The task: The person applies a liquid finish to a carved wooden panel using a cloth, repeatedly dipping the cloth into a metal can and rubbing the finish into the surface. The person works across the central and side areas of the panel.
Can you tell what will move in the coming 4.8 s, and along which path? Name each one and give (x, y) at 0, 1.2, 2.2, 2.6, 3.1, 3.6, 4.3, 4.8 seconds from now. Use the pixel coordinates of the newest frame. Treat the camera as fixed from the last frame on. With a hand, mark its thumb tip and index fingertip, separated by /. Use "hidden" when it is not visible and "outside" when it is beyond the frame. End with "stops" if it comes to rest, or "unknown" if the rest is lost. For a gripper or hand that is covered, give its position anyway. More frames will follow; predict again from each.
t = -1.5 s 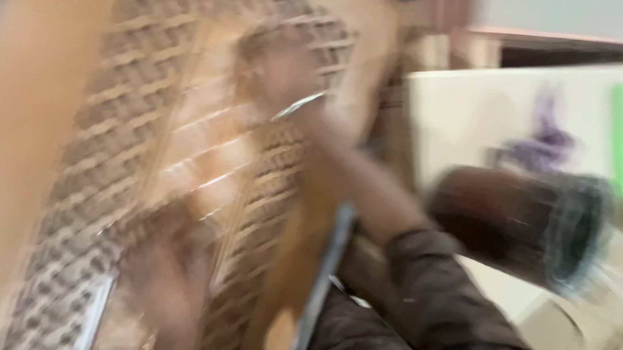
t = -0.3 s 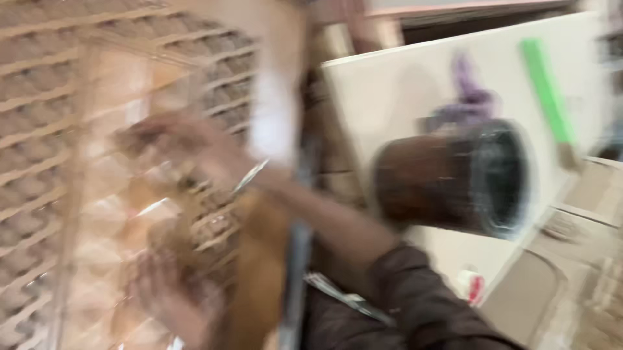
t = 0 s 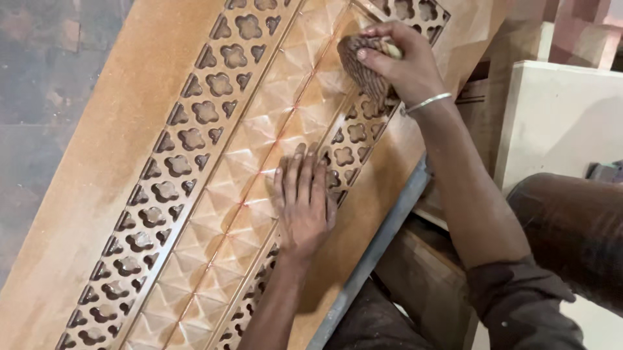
brown stained cloth: (364, 66) (357, 36) (296, 58) (301, 65) (289, 53) (334, 90) (310, 107) (317, 117)
left hand: (326, 191)/(319, 161) (337, 195)/(329, 168) (338, 195)/(333, 169) (333, 231)/(325, 203) (339, 230)/(325, 199) stops
right hand: (362, 54)/(366, 38) (357, 36)/(369, 33) (298, 83)/(291, 56) (304, 77)/(293, 52) (297, 77)/(285, 47) (357, 112)/(332, 87) (306, 118)/(302, 110) (320, 120)/(311, 117)

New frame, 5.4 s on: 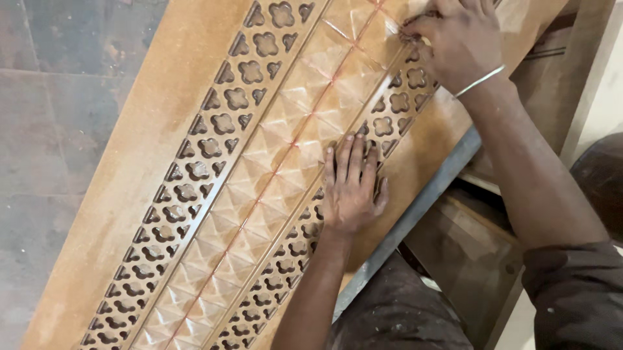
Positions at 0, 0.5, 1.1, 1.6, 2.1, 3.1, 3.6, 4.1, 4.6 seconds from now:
brown stained cloth: (413, 31) (394, 57) (365, 96) (362, 93) (354, 78) (343, 78) (318, 105) (303, 96) (328, 118)
left hand: (383, 178)/(372, 147) (384, 177)/(372, 146) (384, 177)/(372, 144) (384, 176)/(372, 143) (383, 176)/(371, 146) (381, 176)/(370, 149) (367, 198)/(358, 177) (325, 198)/(307, 177) (323, 198)/(305, 176)
right hand: (409, 37)/(404, 32) (403, 67)/(390, 64) (356, 102)/(364, 92) (353, 98)/(356, 85) (371, 96)/(363, 95) (354, 96)/(335, 79) (318, 124)/(305, 114) (304, 114)/(291, 104) (331, 132)/(331, 127)

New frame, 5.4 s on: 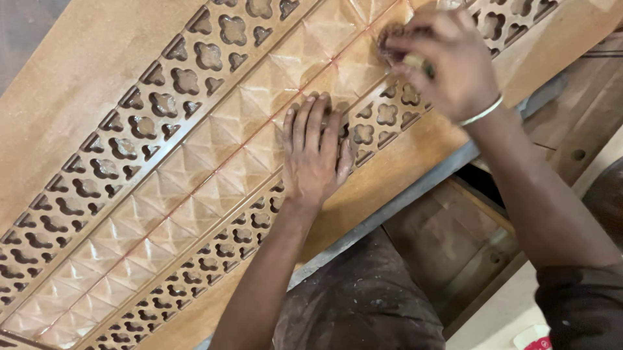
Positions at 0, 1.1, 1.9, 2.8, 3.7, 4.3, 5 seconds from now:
brown stained cloth: (401, 47) (314, 32) (336, 54) (297, 84) (331, 110) (300, 77) (279, 126)
left hand: (344, 142)/(335, 111) (316, 148)/(299, 120) (319, 151)/(302, 124) (317, 152)/(299, 124) (309, 157)/(294, 131) (311, 156)/(296, 129) (261, 185)/(239, 161)
right hand: (408, 66)/(402, 43) (316, 39)/(332, 20) (329, 66)/(318, 51) (297, 97)/(284, 81) (343, 130)/(326, 120) (313, 110)/(306, 102) (277, 134)/(269, 130)

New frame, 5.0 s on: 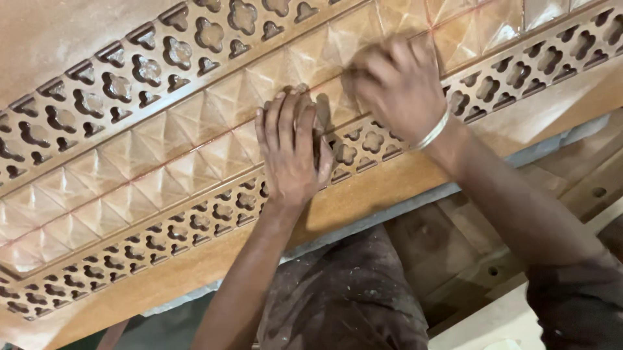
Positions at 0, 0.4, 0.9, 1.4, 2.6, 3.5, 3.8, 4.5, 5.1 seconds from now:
brown stained cloth: (360, 76) (372, 95) (350, 47) (319, 33) (308, 76) (331, 116) (287, 131) (254, 79) (267, 70)
left hand: (320, 134)/(307, 100) (324, 130)/(310, 97) (324, 134)/(310, 101) (315, 133)/(305, 107) (282, 152)/(261, 123) (271, 155)/(250, 125) (244, 161)/(223, 138) (244, 160)/(224, 130) (243, 160)/(225, 133)
right hand: (353, 85)/(349, 76) (364, 121)/(360, 103) (353, 68)/(340, 53) (326, 67)/(313, 32) (315, 95)/(307, 78) (338, 109)/(319, 84) (283, 134)/(288, 119) (266, 89)/(269, 86) (253, 73)/(265, 73)

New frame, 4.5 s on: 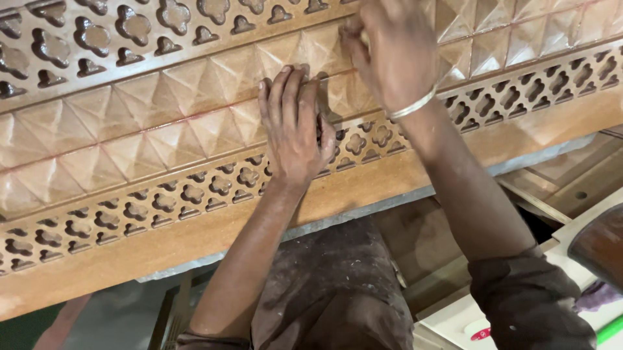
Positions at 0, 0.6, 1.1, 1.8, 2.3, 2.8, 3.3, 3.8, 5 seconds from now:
brown stained cloth: (352, 34) (385, 24) (351, 32) (402, 87) (381, 80) (339, 90) (472, 49) (532, 6) (481, 24)
left hand: (324, 116)/(314, 81) (323, 116)/(315, 84) (321, 114)/(314, 78) (323, 111)/(313, 82) (319, 123)/(311, 83) (336, 122)/(316, 79) (346, 125)/(320, 77) (352, 124)/(323, 74) (502, 122)/(522, 64)
right hand: (359, 47)/(368, 44) (365, 26)/(384, 26) (359, 54)/(351, 36) (419, 112)/(401, 95) (384, 101)/(367, 83) (327, 134)/(319, 119) (468, 60)/(449, 38) (520, 22)/outside (475, 48)/(485, 12)

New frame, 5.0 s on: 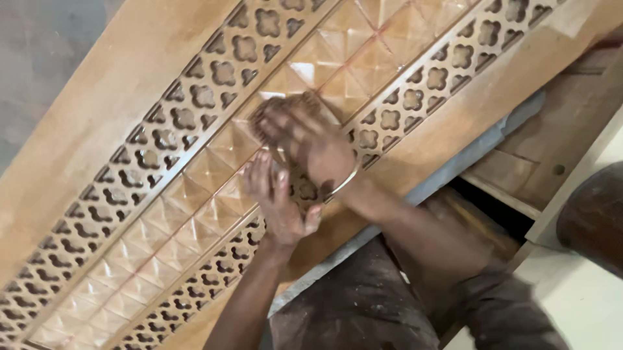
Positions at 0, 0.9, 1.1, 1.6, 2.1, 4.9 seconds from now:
brown stained cloth: (282, 117) (424, 10) (357, 59) outside hidden outside
left hand: (319, 203)/(283, 168) (323, 168)/(303, 132) (323, 163)/(306, 128) (332, 156)/(317, 123) (334, 155)/(318, 124) (339, 154)/(320, 123)
right hand: (295, 132)/(277, 110) (427, 45)/(423, 22) (371, 95)/(362, 57) (455, 32)/outside outside outside

